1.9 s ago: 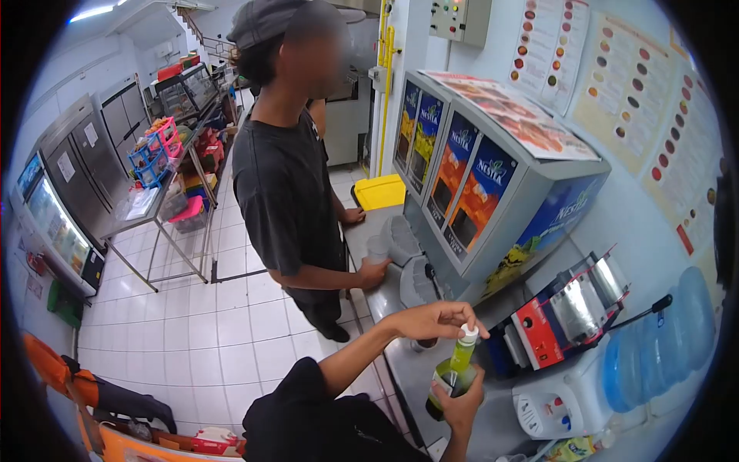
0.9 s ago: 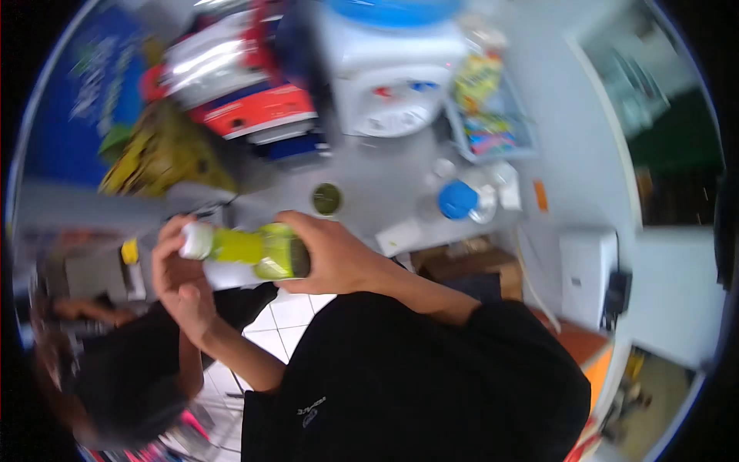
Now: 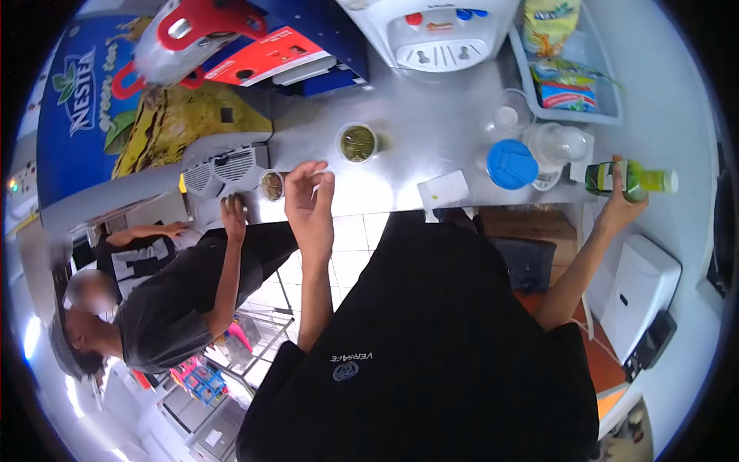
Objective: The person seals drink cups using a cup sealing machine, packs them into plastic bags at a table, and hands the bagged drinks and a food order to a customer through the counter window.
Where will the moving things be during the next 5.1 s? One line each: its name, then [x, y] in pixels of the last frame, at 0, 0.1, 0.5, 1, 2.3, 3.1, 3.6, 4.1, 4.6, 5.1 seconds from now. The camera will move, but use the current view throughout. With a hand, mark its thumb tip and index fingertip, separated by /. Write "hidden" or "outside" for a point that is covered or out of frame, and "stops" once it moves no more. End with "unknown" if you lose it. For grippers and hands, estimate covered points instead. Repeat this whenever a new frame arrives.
plastic cup of green drink: [358, 143] [358, 143] [358, 143] [287, 163] [279, 95] [279, 100] [279, 114] [280, 129] hidden hidden
cup sealer's sliding metal tray: [306, 72] [306, 72] [306, 72] [306, 72] [306, 72] [306, 72] [306, 72] [315, 104] [319, 63] [311, 72]
roll of clear sealing film: [185, 44] [185, 44] [185, 44] [185, 44] [185, 44] [197, 42] [197, 2] [193, 35] [180, 35] [180, 35]
left hand: [339, 180]/[324, 161] [334, 188]/[304, 176] [374, 160]/[337, 124] [296, 184]/[260, 140] [290, 108]/[248, 78] [307, 97]/[272, 93] [297, 113]/[279, 105] [313, 154]/[311, 146] [304, 79]/[306, 77] [305, 74]/[307, 81]
right hand: [616, 165]/[635, 171] [608, 157]/[627, 168] [607, 178]/[638, 188] [334, 105]/[340, 91] [346, 167]/[348, 159] [165, 112]/[152, 76] [190, 69]/[148, 40] [195, 106]/[163, 78] [108, 103]/[97, 61] unknown

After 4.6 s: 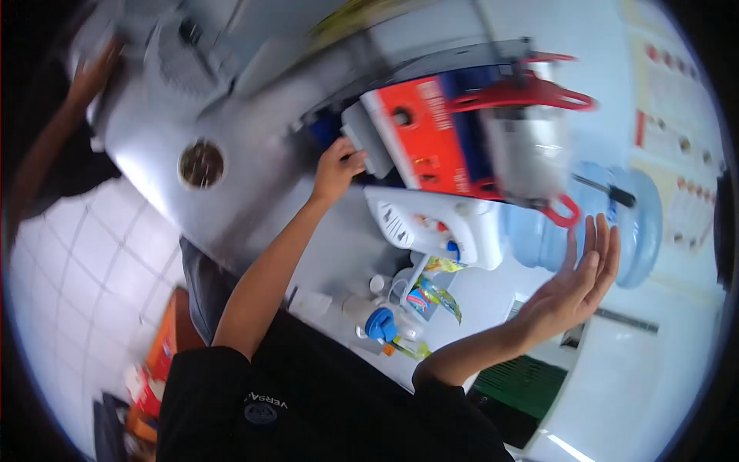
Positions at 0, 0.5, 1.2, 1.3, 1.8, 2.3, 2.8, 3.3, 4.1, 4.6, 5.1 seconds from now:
plastic cup of green drink: hidden hidden hidden hidden hidden hidden hidden [352, 159] [348, 155] [384, 256] [359, 246]
cup sealer's sliding metal tray: [364, 141] [362, 141] [365, 144] [366, 145] [369, 147] [368, 151] [367, 155] [336, 186] [340, 192] stops
cup sealer's lever with black grip: [615, 194] [609, 216] [486, 281] [481, 280] [482, 273] [593, 133] [623, 181] [572, 161] stops
left hand: [365, 152]/[360, 147] [369, 150]/[357, 151] [364, 150]/[357, 147] [358, 147]/[350, 145] [366, 146]/[358, 145] [357, 143]/[353, 138] [351, 164]/[349, 159] [302, 212]/[305, 203] [341, 140]/[355, 141] [259, 219]/[259, 222] [209, 207]/[218, 131]
right hand: [596, 252]/[613, 228] [647, 215]/[626, 213] [490, 311]/[459, 302] [488, 314]/[457, 307] [503, 325]/[483, 296] [597, 158]/[630, 179] [657, 246]/[657, 233] [383, 187]/[381, 189] [341, 169]/[376, 160] [390, 266]/[416, 247] [353, 254]/[380, 247]

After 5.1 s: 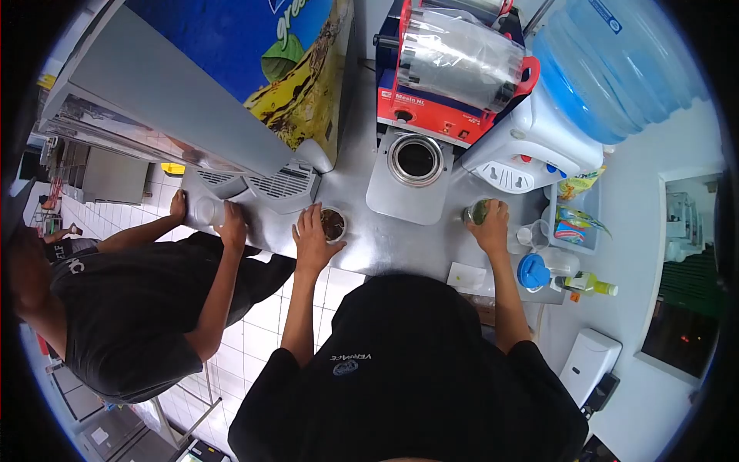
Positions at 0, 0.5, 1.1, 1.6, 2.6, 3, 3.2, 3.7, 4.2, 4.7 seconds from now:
plastic cup of brown drink: [329, 224] [329, 213] [405, 155] [427, 157] hidden hidden [417, 152] [417, 152] hidden hidden
cup sealer's sliding metal tray: [410, 185] [410, 185] [410, 185] [410, 185] [438, 176] [394, 200] [392, 184] [408, 185] [418, 153] [416, 155]
cup sealer's lever with black grip: [538, 14] [538, 14] [538, 14] [538, 14] [538, 14] [538, 14] [538, 14] outside [596, 22] [582, 2]
left hand: [343, 246]/[319, 204] [338, 232]/[317, 189] [412, 178]/[403, 133] [429, 174]/[426, 135] [427, 176]/[424, 146] [401, 216]/[396, 204] [399, 208]/[397, 198] [399, 201]/[396, 194] [416, 154]/[411, 147] [416, 175]/[413, 163]
right hand: [470, 223]/[488, 205] [455, 202]/[465, 193] [428, 58]/[451, 36] [442, 75]/[454, 41] [429, 129]/[446, 79] [414, 148]/[429, 96] [453, 166]/[455, 137] outside [588, 16]/[601, 14] outside

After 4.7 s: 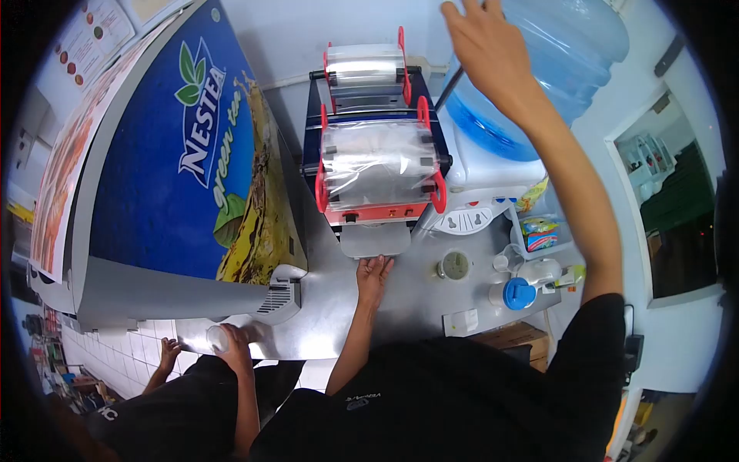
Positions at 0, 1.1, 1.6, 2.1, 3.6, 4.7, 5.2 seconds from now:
plastic cup of brown drink: hidden hidden hidden hidden hidden [375, 245] [383, 260]
cup sealer's sliding metal tray: [374, 240] [374, 227] [376, 228] [379, 228] [372, 231] [370, 275] [370, 275]
cup sealer's lever with black grip: [471, 49] [459, 29] [530, 193] [480, 257] [454, 12] stops
left hand: [381, 258]/[375, 248] [378, 230]/[374, 225] [371, 233]/[371, 225] [377, 232]/[371, 225] [377, 237]/[378, 231] [345, 266]/[363, 257] [345, 261]/[361, 251]
right hand: [460, 27]/[460, 20] [469, 33]/[480, 46] [546, 209]/[519, 230] [499, 273]/[473, 281] [501, 163]/[484, 161] [380, 262]/[390, 243] [373, 271]/[389, 248]

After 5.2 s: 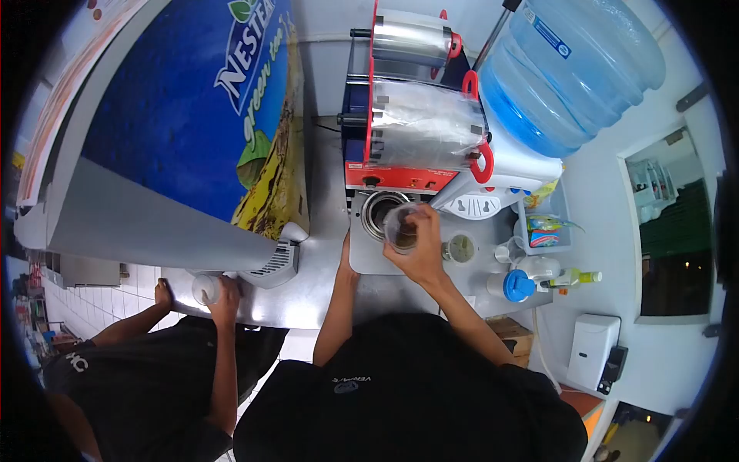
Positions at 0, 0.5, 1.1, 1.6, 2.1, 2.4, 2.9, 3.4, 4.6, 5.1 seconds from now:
plastic cup of green drink: [458, 248] [458, 248] [458, 248] [451, 251] [455, 371] outside outside outside outside outside
plastic cup of brown drink: [403, 229] [464, 256] [475, 303] [495, 344] [411, 443] outside outside outside outside outside
cup sealer's sliding metal tray: [376, 246] [386, 239] [389, 200] [389, 200] hidden hidden hidden hidden hidden hidden
left hand: [353, 228]/[370, 220] [390, 273]/[393, 272] [444, 239]/[427, 232] [458, 271]/[471, 247] [448, 393]/[470, 389] outside outside outside outside outside
right hand: [389, 240]/[410, 217] [464, 269]/[485, 242] [487, 317]/[502, 295] [507, 366]/[529, 360] [409, 461]/outside outside outside outside outside outside

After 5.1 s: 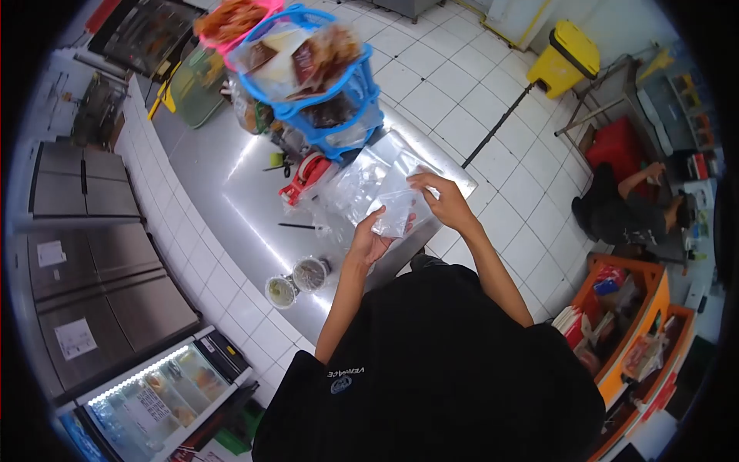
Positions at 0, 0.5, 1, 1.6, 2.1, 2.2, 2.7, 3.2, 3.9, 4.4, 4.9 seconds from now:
clear plastic bag: [393, 202] [402, 208] [426, 203] [388, 223] [387, 243] [406, 238] [512, 200] [517, 214] [522, 236] [519, 220] [463, 229]
left hand: [386, 205]/[404, 199] [405, 211]/[417, 206] [419, 203]/[426, 202] [416, 200]/[423, 199] [415, 203]/[421, 200] [413, 203]/[419, 199] [486, 234]/[479, 224] [515, 202]/[507, 192] [521, 239]/[522, 229] [510, 220]/[506, 212] [463, 231]/[460, 227]
right hand: [422, 190]/[416, 189] [426, 227]/[427, 227] [426, 218]/[426, 218] [386, 244]/[387, 235] [408, 238]/[403, 241] [422, 223]/[416, 225] [541, 175]/[551, 158] [524, 234]/[515, 228] [532, 231]/[528, 229] [546, 224]/[528, 224] [471, 233]/[468, 228]

